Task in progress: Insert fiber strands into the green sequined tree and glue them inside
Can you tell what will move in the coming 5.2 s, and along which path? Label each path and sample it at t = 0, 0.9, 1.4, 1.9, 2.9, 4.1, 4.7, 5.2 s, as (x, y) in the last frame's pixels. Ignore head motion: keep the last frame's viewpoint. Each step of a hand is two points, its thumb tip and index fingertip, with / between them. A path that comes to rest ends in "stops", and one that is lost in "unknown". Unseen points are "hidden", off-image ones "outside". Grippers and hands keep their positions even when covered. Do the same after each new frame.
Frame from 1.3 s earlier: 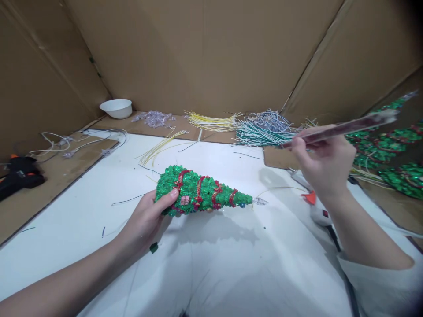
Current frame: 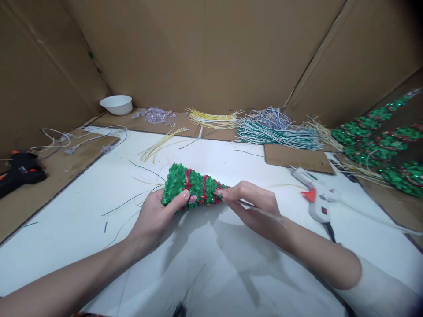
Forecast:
green sequined tree with trailing strands: (198, 188) (190, 186) (190, 190) (191, 191) (210, 197) (212, 188) (201, 173) (210, 183)
long blade with red wrapped handle: (254, 209) hidden (283, 238) (263, 245) hidden hidden hidden hidden
left hand: (190, 193)/(189, 201) (173, 180)/(180, 186) (173, 186)/(178, 191) (183, 196)/(181, 199) (206, 219)/(214, 208) (204, 209)/(215, 198) (191, 185)/(186, 185) (198, 187)/(195, 190)
right hand: (228, 201)/(226, 206) (271, 186)/(281, 183) (243, 223)/(233, 221) (235, 222)/(221, 222) (320, 143)/(328, 137) unknown

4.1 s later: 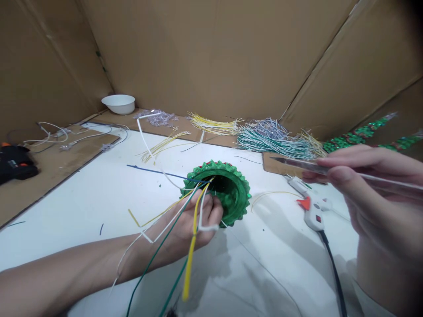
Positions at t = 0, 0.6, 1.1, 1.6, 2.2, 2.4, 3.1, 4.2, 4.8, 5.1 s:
green sequined tree with trailing strands: (217, 191) (207, 176) (215, 186) (213, 190) (217, 194) (216, 192) (217, 187) stops
long blade with red wrapped handle: hidden (421, 184) (334, 200) (292, 217) (267, 207) (271, 210) (269, 199) (283, 202) (272, 199) (273, 185)
left hand: (209, 211)/(219, 201) (198, 187)/(191, 187) (203, 190)/(199, 193) (210, 189)/(204, 193) (219, 192)/(216, 194) (217, 198)/(221, 193) (214, 198)/(224, 191) (212, 200)/(223, 194) (212, 183)/(224, 192) (219, 186)/(232, 188)

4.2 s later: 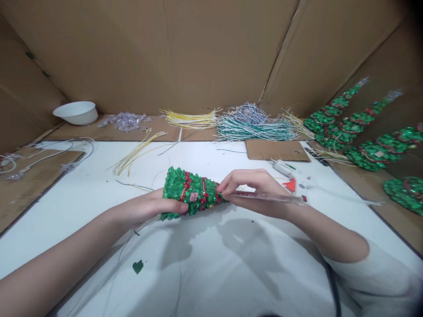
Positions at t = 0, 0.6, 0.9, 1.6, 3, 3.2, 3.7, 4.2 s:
green sequined tree with trailing strands: (195, 193) (193, 195) (193, 193) (191, 190) (191, 200) (189, 200) (185, 199) (185, 198)
long blade with red wrapped handle: (263, 196) (252, 195) (251, 179) (235, 179) (223, 198) (222, 199) (216, 196) (214, 198)
left hand: (190, 207)/(203, 197) (184, 191)/(203, 195) (191, 193)/(210, 190) (189, 202)/(202, 186) (205, 227)/(206, 209) (201, 222)/(198, 212) (197, 214)/(197, 205) (197, 215)/(195, 203)
right hand: (227, 198)/(227, 202) (228, 202)/(220, 195) (230, 186)/(237, 171) (255, 180)/(243, 184) (230, 199)/(231, 205) (226, 199)/(231, 208) (224, 198)/(225, 209) (218, 200)/(225, 214)

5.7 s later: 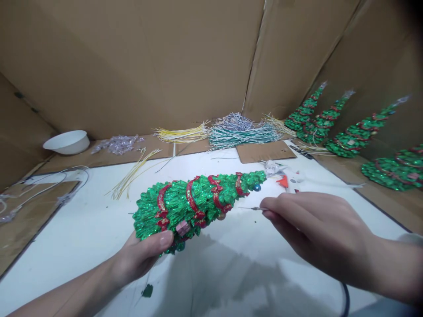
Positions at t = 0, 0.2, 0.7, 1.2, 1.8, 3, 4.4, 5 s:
long blade with red wrapped handle: (258, 209) (266, 191) (275, 170) (271, 172) (267, 173) (226, 206) (232, 183) (293, 174)
left hand: (171, 233)/(190, 225) (169, 239)/(191, 231) (173, 239)/(195, 214) (171, 241)/(193, 231) (172, 227)/(194, 202) (178, 235)/(191, 229) (191, 215)/(196, 203) (176, 233)/(192, 220)
right hand: (268, 214)/(266, 216) (272, 200)/(267, 204) (266, 172)/(259, 175) (264, 175)/(262, 180) (261, 178)/(258, 179) (253, 213)/(242, 212) (248, 183)/(248, 188) (260, 174)/(260, 175)

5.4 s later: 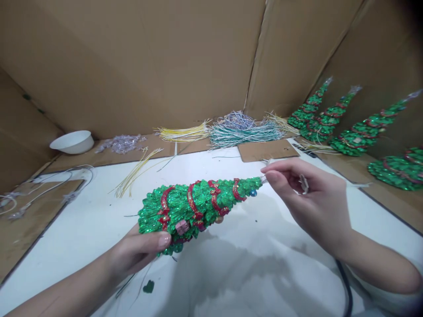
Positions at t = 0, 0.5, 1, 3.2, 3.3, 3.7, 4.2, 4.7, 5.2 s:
green sequined tree with trailing strands: (192, 210) (192, 210) (193, 212) (237, 199) (235, 198) (224, 193) (158, 168) (170, 179) (169, 176)
long blade with red wrapped handle: (303, 181) (302, 185) hidden hidden hidden (247, 144) (239, 160) (243, 163) (243, 163)
single pale yellow fiber strand: hidden hidden hidden hidden hidden hidden (248, 182) (233, 190) (264, 143)
left hand: (171, 234)/(195, 203) (169, 233)/(198, 211) (167, 229)/(192, 209) (223, 231)/(236, 216) (220, 230)/(235, 215) (212, 225)/(228, 211) (158, 192)/(149, 186) (150, 193)/(154, 179) (151, 192)/(156, 176)
right hand: (266, 174)/(266, 177) (268, 174)/(268, 182) (274, 185)/(274, 193) unknown

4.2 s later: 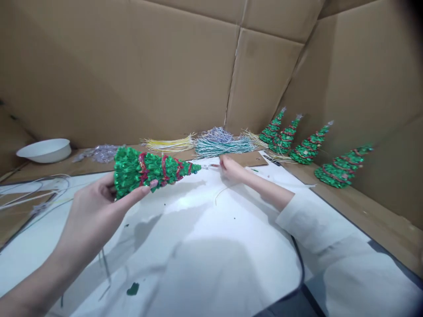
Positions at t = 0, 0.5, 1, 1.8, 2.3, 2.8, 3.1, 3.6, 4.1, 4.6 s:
green sequined tree with trailing strands: (151, 171) (160, 181) (159, 179) (184, 197) (186, 198) (190, 195) stops
single pale yellow fiber strand: (228, 187) (215, 194) (238, 153) (206, 188) (250, 192) (250, 192) (249, 191) (248, 188) (245, 188) (245, 192)
left hand: (150, 190)/(141, 187) (143, 192)/(145, 181) (143, 191)/(147, 179) (178, 204)/(180, 193) (186, 202)/(186, 192) (195, 196)/(196, 188) (197, 191)/(198, 187) (191, 182)/(196, 182) (190, 187)/(198, 184) (189, 188)/(197, 186)
right hand: (222, 168)/(220, 166) (220, 195)/(216, 194) (233, 137)/(236, 138) (207, 188)/(204, 192) (207, 187)/(205, 191) (210, 187)/(209, 189) (210, 186)/(209, 188) (209, 183)/(207, 186) (209, 185)/(206, 186) (212, 187)/(207, 188)

